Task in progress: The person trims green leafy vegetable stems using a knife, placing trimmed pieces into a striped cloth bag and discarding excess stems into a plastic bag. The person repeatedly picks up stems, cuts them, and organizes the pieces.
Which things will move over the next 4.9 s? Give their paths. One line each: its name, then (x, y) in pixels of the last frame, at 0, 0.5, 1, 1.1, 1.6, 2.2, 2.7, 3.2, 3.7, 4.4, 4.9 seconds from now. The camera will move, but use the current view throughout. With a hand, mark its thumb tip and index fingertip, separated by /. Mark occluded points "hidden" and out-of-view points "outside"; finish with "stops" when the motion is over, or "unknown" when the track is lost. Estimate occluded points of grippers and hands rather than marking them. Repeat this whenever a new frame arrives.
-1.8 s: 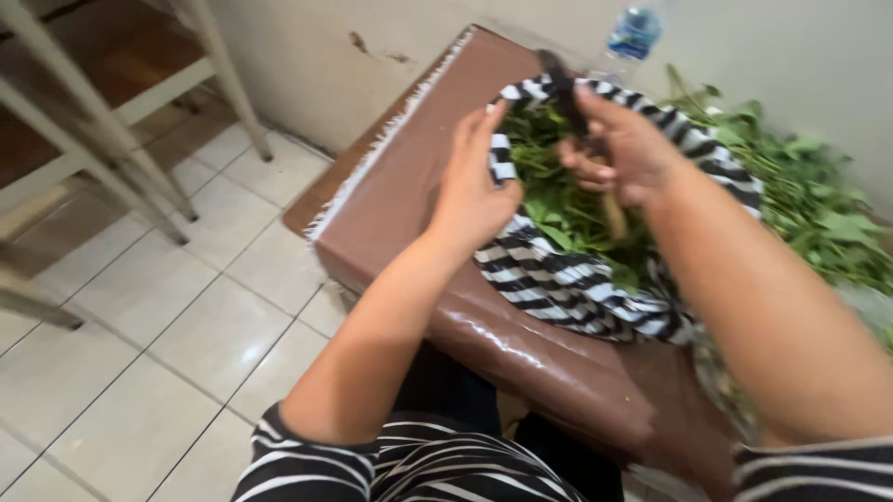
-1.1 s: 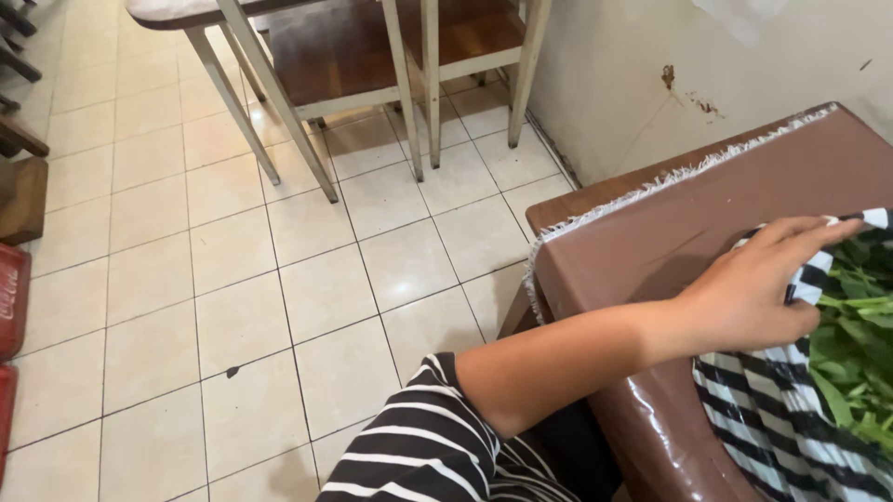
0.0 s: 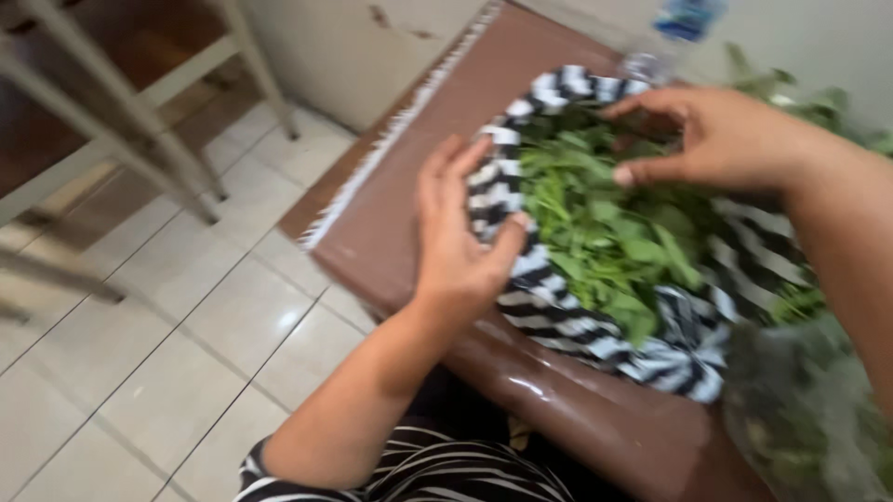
knife with dark blade and wooden handle: hidden hidden (852, 180) (890, 216) outside outside outside (813, 290) (758, 232) (674, 197) (742, 171)
black and white striped bag of greens: (614, 230) (607, 215) (627, 219) (641, 220) (631, 228) stops
long green leafy stem: hidden hidden hidden hidden (803, 298) (847, 289) outside (691, 297) (549, 287) (550, 297) (544, 261)
left hand: (521, 218)/(493, 144) (650, 272)/(681, 200) (616, 226)/(621, 156) (620, 236)/(625, 162) (666, 300)/(689, 248) (640, 342)/(669, 324) (678, 347)/(703, 334) (653, 333)/(646, 290) (529, 326)/(529, 295) (524, 304)/(519, 291) (531, 273)/(521, 264)
right hand: (620, 182)/(608, 120) (707, 211)/(757, 130) (796, 207)/(813, 168) (826, 222)/(840, 189) outside outside outside (742, 309)/(758, 264) (808, 255)/(749, 169) (697, 215)/(683, 222) (756, 191)/(732, 181)

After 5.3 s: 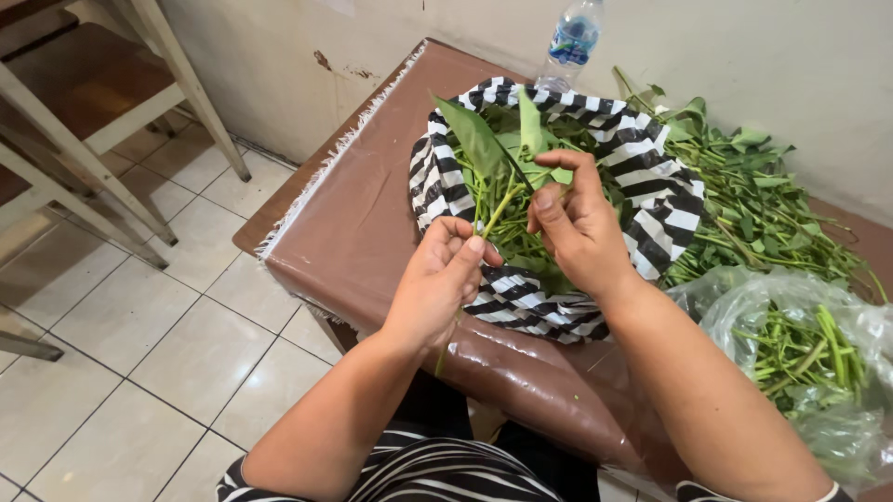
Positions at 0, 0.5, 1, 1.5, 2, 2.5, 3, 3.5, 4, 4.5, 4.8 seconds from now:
knife with dark blade and wooden handle: (527, 184) (589, 145) (577, 165) (567, 183) (557, 198) (556, 196) (568, 194) (587, 188) (586, 207) (606, 224) (610, 242)
long green leafy stem: (483, 237) (502, 242) (502, 243) (506, 246) (511, 240) (530, 223) (533, 232) (540, 261) (522, 239) (507, 223) (503, 223)
left hand: (477, 241)/(473, 235) (496, 243)/(493, 238) (502, 241)/(502, 229) (503, 257)/(503, 241) (503, 265)/(503, 240) (524, 239)/(526, 218) (526, 251)/(530, 237) (525, 285)/(533, 264) (515, 251)/(527, 230) (507, 240)/(514, 221) (500, 235)/(511, 220)
right hand: (539, 193)/(540, 162) (596, 164)/(600, 165) (536, 206)/(538, 199) (582, 170)/(589, 176) (567, 197)/(565, 192) (571, 207)/(567, 197) (575, 201)/(579, 195) (589, 190)/(582, 222) (599, 200)/(575, 184) (611, 193)/(585, 203) (610, 194)/(575, 175)

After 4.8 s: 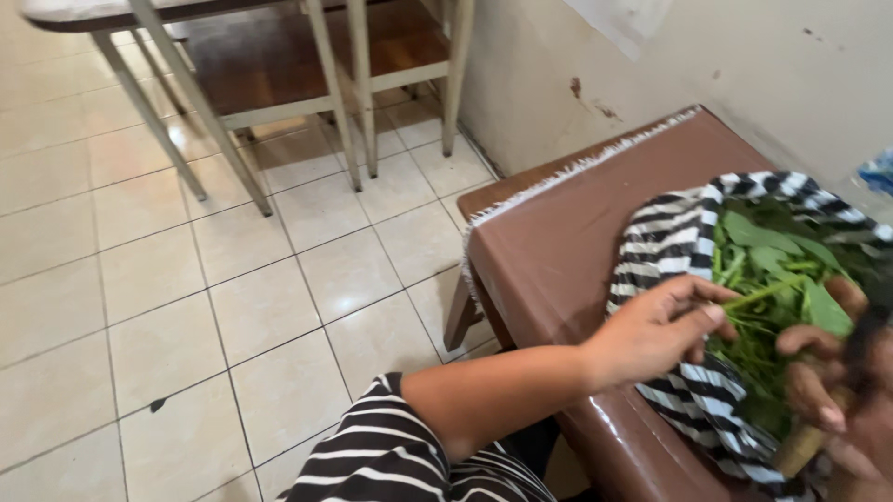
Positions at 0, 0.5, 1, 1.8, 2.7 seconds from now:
knife with dark blade and wooden handle: (846, 382) (844, 335) (871, 346) outside hidden
long green leafy stem: (739, 301) (738, 312) (785, 318) hidden hidden
left hand: (719, 310)/(736, 302) (707, 317)/(716, 305) (778, 331)/(797, 321) outside outside
right hand: (879, 332)/(833, 291) (886, 323)/(816, 276) outside/(840, 272) unknown

